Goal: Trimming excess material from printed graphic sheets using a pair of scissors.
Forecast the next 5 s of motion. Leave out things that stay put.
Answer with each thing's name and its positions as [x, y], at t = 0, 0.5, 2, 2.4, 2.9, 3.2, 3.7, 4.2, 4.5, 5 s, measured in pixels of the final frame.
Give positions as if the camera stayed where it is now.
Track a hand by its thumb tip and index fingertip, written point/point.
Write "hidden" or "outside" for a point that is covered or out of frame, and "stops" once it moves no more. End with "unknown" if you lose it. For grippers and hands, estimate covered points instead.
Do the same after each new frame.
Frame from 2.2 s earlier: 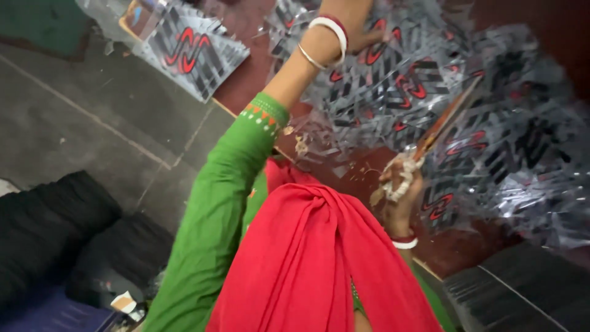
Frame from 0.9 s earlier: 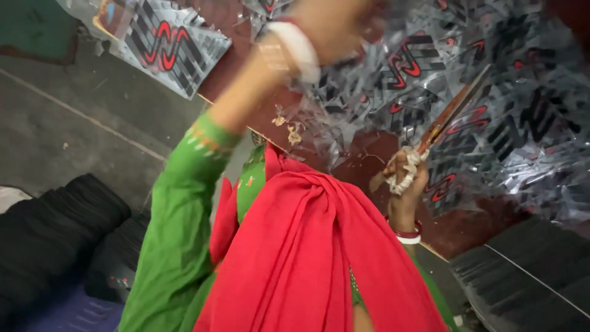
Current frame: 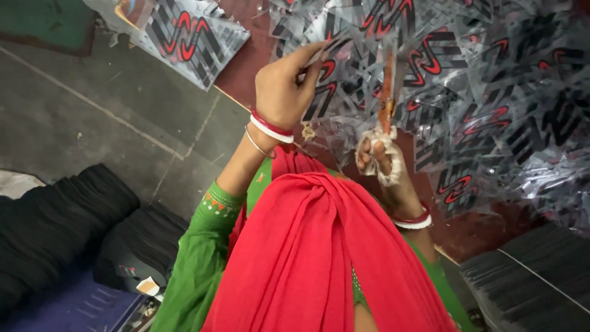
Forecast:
scissors with cloth-wrapped handles: [386, 113] [355, 121] [355, 122] [354, 111] [353, 133] [343, 108] [421, 101] [455, 120] [452, 131] [429, 138]
clear sheet with red and black logo: [330, 76] [315, 74] [303, 58] [303, 55] [269, 31] [272, 32] [183, 29] [187, 27] [178, 17] [168, 25]
left hand: [322, 60]/[324, 41] [313, 48]/[310, 38] [297, 35]/[293, 18] [294, 31]/[288, 15] [255, 4]/[250, 15] [258, 6]/[258, 14] [171, 23]/[142, 16] [172, 46]/[120, 38] [179, 39]/[126, 25] outside
right hand: [383, 145]/[365, 152] [357, 163]/[351, 153] [379, 168]/[352, 169] [362, 148]/[355, 161] [369, 166]/[349, 162] [360, 147]/[345, 159] [405, 131]/[394, 140] [434, 142]/[422, 152] [427, 148]/[418, 159] [402, 156]/[401, 162]

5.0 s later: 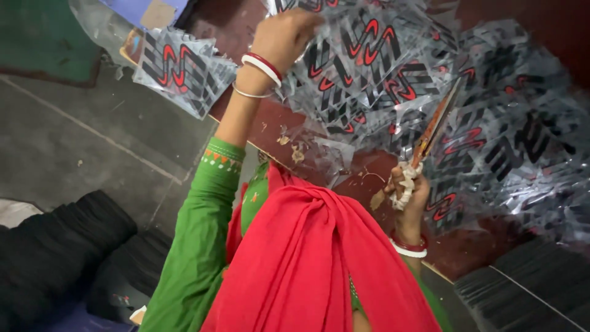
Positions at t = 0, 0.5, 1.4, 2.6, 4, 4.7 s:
scissors with cloth-wrapped handles: [422, 149] [432, 142] [363, 95] [349, 115] [355, 116] [439, 134]
clear sheet with red and black logo: [365, 41] [359, 38] [324, 64] [320, 70] [299, 46] [183, 67]
left hand: [312, 29]/[319, 18] [338, 23]/[321, 9] [326, 30]/[319, 22] [313, 40]/[307, 30] [284, 44]/[282, 34] [368, 55]/[358, 18]
right hand: [397, 169]/[397, 174] [406, 163]/[405, 170] [368, 119]/[352, 136] [363, 146]/[342, 160] [353, 147]/[349, 162] [420, 152]/[407, 159]

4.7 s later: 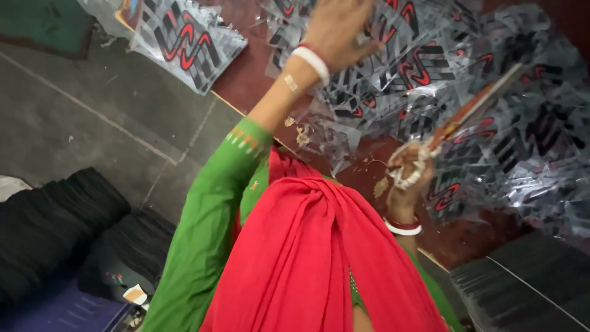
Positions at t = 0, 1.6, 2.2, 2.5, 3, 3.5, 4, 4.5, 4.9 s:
scissors with cloth-wrapped handles: [445, 131] [432, 134] [423, 129] [421, 131] [416, 134] [377, 130] [376, 97] [378, 109] [382, 100]
clear sheet with red and black logo: hidden [376, 54] [363, 42] [364, 32] [370, 40] [319, 45] [330, 64] [329, 71] [330, 91]
left hand: [381, 44]/[373, 4] [385, 18]/[395, 7] [330, 54]/[323, 42] [355, 39]/[321, 3] [364, 46]/[364, 5] [312, 34]/[306, 25] [321, 50]/[314, 44] [324, 59]/[318, 54] [325, 80]/[325, 70]
right hand: [425, 149]/[410, 155] [409, 149]/[401, 154] [398, 149]/[393, 152] [396, 151]/[390, 154] [392, 150]/[389, 158] [378, 170]/[369, 160] [378, 141]/[358, 147] [378, 153]/[369, 152] [374, 140]/[373, 147]

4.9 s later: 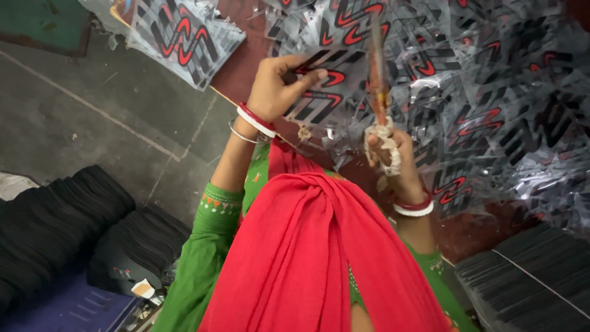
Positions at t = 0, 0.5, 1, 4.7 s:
scissors with cloth-wrapped handles: [380, 97] [358, 136] [372, 106] [385, 157]
clear sheet with red and black logo: [327, 88] [299, 52] [301, 45] hidden
left hand: [322, 76]/[322, 67] [293, 42]/[291, 33] [292, 39]/[289, 25] unknown
right hand: [372, 137]/[371, 144] [366, 177]/[355, 171] [371, 145]/[358, 157] [403, 180]/[408, 164]

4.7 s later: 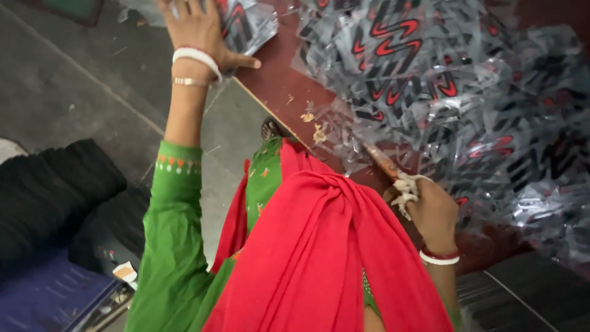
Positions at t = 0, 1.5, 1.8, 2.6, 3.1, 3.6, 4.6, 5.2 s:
bunch of clear sheets with red and black logos: hidden [313, 82] [315, 89] [295, 83] [316, 85] [301, 83] [335, 93] [322, 96]
right hand: [407, 196]/[414, 180] [374, 70]/[383, 56] [378, 66]/[395, 41] [436, 43]/[431, 18] [333, 127]/[312, 109] [380, 99]/[379, 82] [353, 135]/[340, 118] [437, 82]/[440, 67]

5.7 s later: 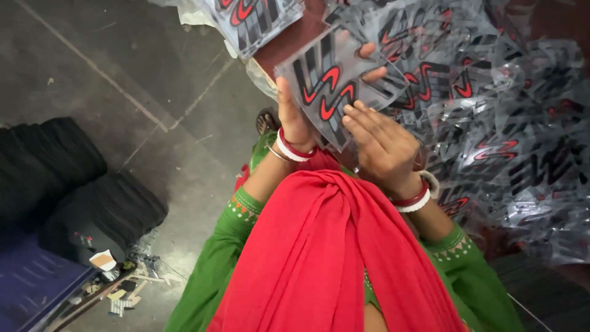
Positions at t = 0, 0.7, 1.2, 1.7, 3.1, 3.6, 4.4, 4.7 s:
scissors with cloth-wrapped handles: [409, 168] [409, 168] [409, 168] [409, 168] [409, 168] [404, 170] [398, 158] [394, 169]
bunch of clear sheets with red and black logos: [329, 90] [278, 71] [290, 83] [302, 88] [348, 81] [334, 86] [362, 94] [356, 93]
left hand: [277, 82]/[339, 41] [254, 61]/[275, 18] [268, 68]/[291, 37] [280, 76]/[308, 39] [333, 79]/[367, 55] [311, 65]/[356, 47] [359, 113]/[384, 61] [352, 101]/[377, 59]
right hand: [364, 127]/[347, 116] [402, 116]/[416, 78] [415, 98]/[416, 79] outside [353, 112]/[351, 89] [415, 200]/[423, 184] [396, 203]/[374, 189] [392, 213]/[372, 188]

